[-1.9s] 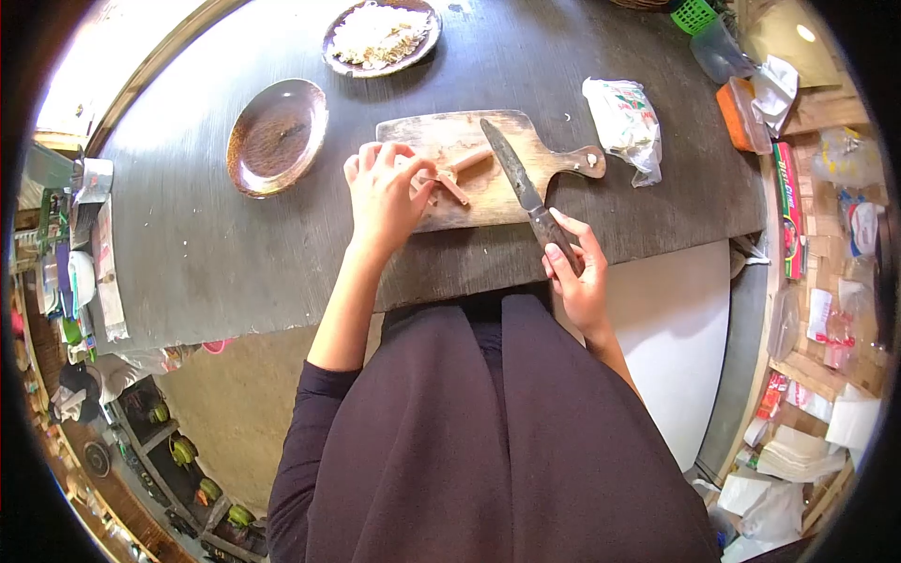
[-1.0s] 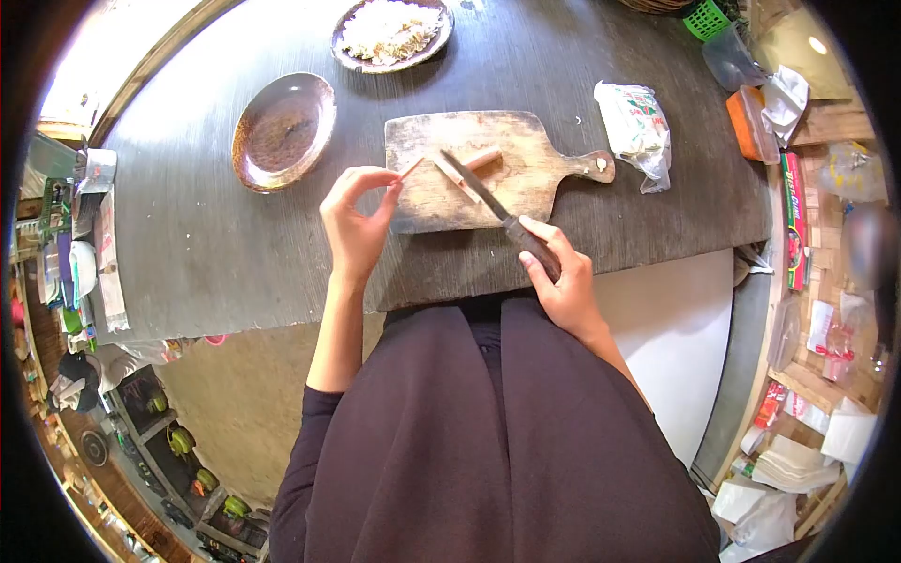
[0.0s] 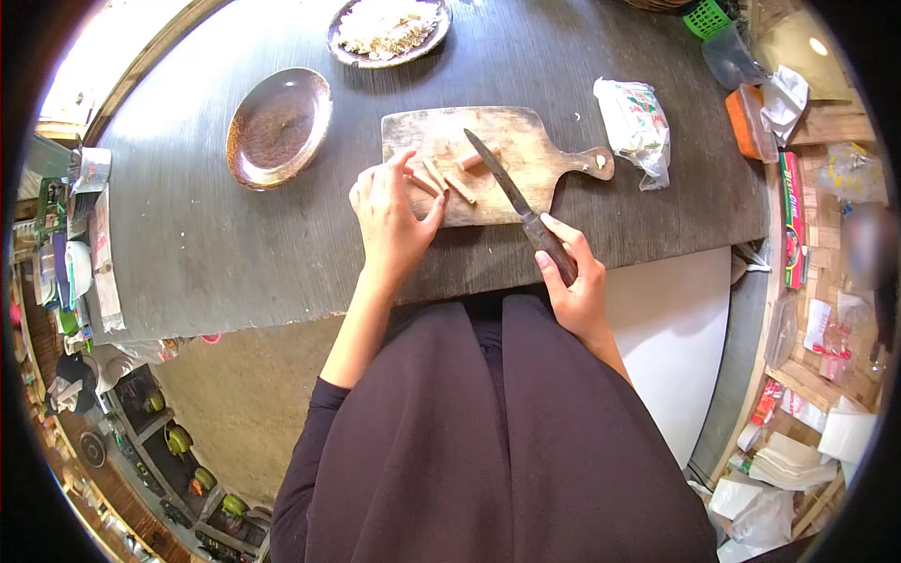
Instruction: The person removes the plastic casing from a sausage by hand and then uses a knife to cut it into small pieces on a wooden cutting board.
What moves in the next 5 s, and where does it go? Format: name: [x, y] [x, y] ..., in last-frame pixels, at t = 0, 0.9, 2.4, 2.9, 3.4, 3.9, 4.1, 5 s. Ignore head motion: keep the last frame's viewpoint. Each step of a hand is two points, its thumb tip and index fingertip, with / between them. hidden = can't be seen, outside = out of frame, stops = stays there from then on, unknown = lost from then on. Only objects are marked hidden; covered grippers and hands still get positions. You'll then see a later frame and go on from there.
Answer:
kitchen knife with dark handle: [521, 205] [482, 233] [466, 229] [472, 228] [534, 208] [484, 232] stops
sausage strip: [424, 184] [420, 187] [425, 184] [423, 185] [430, 192] [385, 182] [386, 185] [430, 179]
sausage strip: [435, 173] [435, 173] [435, 173] [435, 173] [435, 173] [435, 173] [440, 165] [459, 149]
left hand: [438, 200]/[413, 150] [435, 204]/[403, 161] [421, 206]/[418, 192] [423, 207]/[419, 193] [414, 193]/[420, 175] [377, 198]/[372, 185] [379, 200]/[372, 188] [431, 195]/[424, 180]
right hand: [540, 256]/[548, 220] [503, 278]/[509, 241] [486, 271]/[483, 237] [497, 274]/[499, 238] [547, 259]/[557, 227] [512, 273]/[514, 237] [513, 267]/[514, 231] [504, 270]/[508, 233]

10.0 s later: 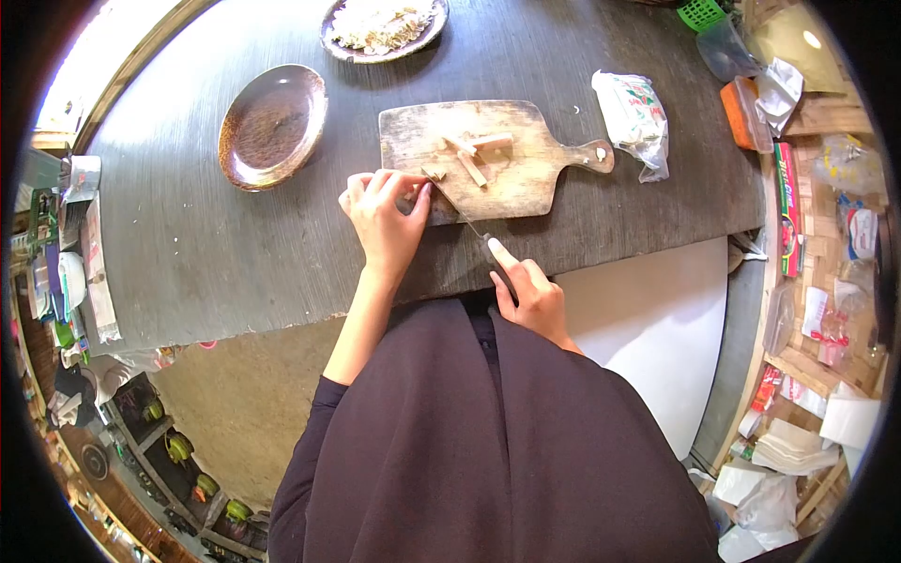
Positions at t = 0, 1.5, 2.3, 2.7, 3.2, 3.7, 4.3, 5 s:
sausage strip: [422, 183] [418, 186] [418, 187] [417, 190] [415, 190] [415, 194] stops
left hand: [424, 190]/[421, 183] [420, 193]/[416, 186] [417, 194]/[414, 190] [418, 196]/[414, 193] [416, 196]/[413, 191] [416, 198]/[413, 192] [413, 199]/[410, 194] [412, 202]/[407, 197]
right hand: [494, 275]/[495, 241] [497, 286]/[496, 253] [495, 288]/[494, 253] [490, 279]/[493, 242] [490, 288]/[491, 251] [490, 288]/[493, 253] [486, 288]/[487, 252] [487, 294]/[488, 258]

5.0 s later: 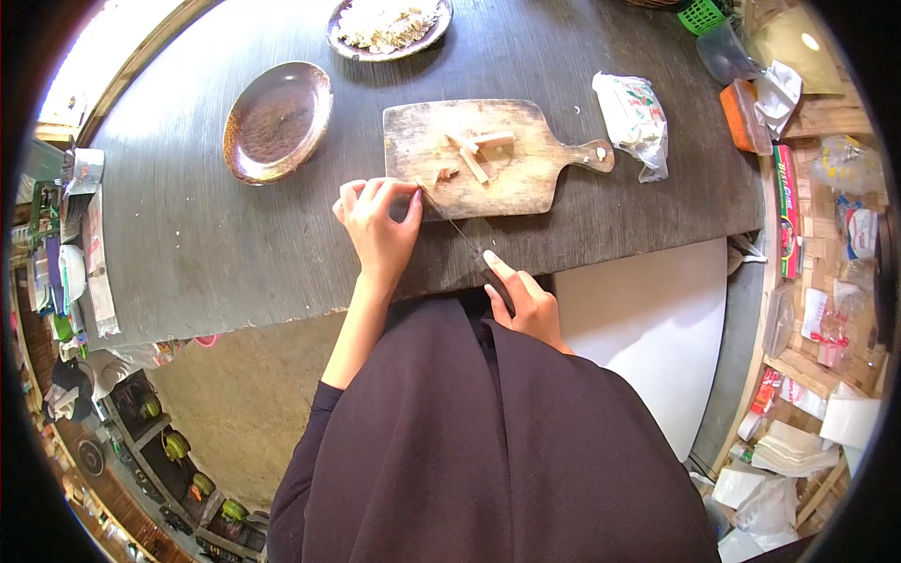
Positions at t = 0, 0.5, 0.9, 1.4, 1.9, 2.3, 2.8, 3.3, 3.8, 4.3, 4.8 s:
kitchen knife with dark handle: [470, 242] [472, 230] [470, 238] [478, 238] [471, 236] [460, 236] [459, 231] stops
right hand: [488, 289]/[489, 253] [489, 277]/[491, 241] [494, 287]/[494, 255] [495, 283]/[501, 246] [495, 287]/[498, 247] [480, 285]/[473, 239] [480, 277]/[473, 236] [482, 275]/[474, 230] [482, 275]/[472, 231] stops

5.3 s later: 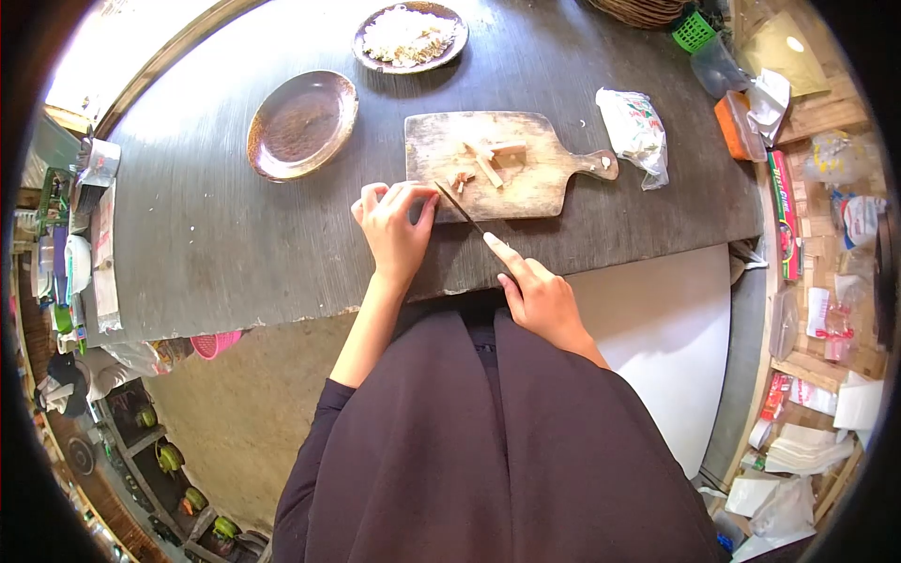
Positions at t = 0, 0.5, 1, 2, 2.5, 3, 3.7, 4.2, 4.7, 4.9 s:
kitchen knife with dark handle: [480, 231] [476, 233] [473, 227] [476, 234] [480, 223] [472, 233] [486, 222] [519, 218] [528, 222] [527, 221]
sausage strip: [432, 196] [428, 195] [430, 195] [428, 197] [430, 197] [426, 198] [430, 197] [460, 177] hidden hidden
sausage strip: [480, 148] [480, 148] [480, 148] [480, 148] [480, 148] [480, 148] [480, 148] [480, 148] [479, 149] [458, 143]
left hand: [432, 199]/[429, 194] [429, 201]/[427, 194] [430, 202]/[428, 196] [427, 203]/[425, 197] [428, 201]/[423, 197] [426, 203]/[422, 198] [430, 200]/[426, 195] [449, 164]/[451, 157] [471, 151]/[474, 144] [457, 147]/[456, 141]
right hand: [504, 279]/[495, 234] [499, 279]/[489, 235] [494, 270]/[483, 226] [498, 278]/[486, 234] [500, 270]/[490, 225] [495, 281]/[484, 234] [507, 265]/[498, 220] [536, 261]/[529, 221] [546, 265]/[540, 226] [544, 264]/[538, 225]

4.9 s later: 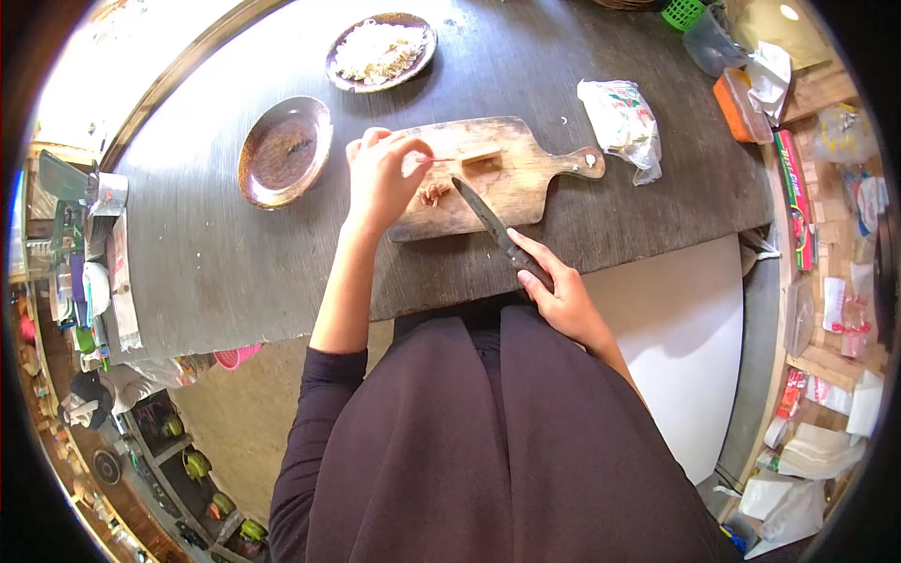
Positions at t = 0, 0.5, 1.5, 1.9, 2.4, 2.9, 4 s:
kitchen knife with dark handle: [501, 232] [464, 233] [473, 230] [471, 232] [469, 232] stops
sausage strip: [427, 159] [375, 197] [417, 205] stops
left hand: [427, 163]/[425, 157] [372, 212]/[365, 207] [418, 214]/[414, 209] [418, 210]/[416, 203] [417, 210]/[416, 204] [417, 211]/[415, 206] [417, 211]/[411, 211]
right hand: [521, 276]/[514, 235] [499, 271]/[473, 235] [505, 271]/[485, 230] [505, 275]/[486, 234] [503, 273]/[481, 233] [498, 268]/[475, 229] [494, 269]/[472, 230]

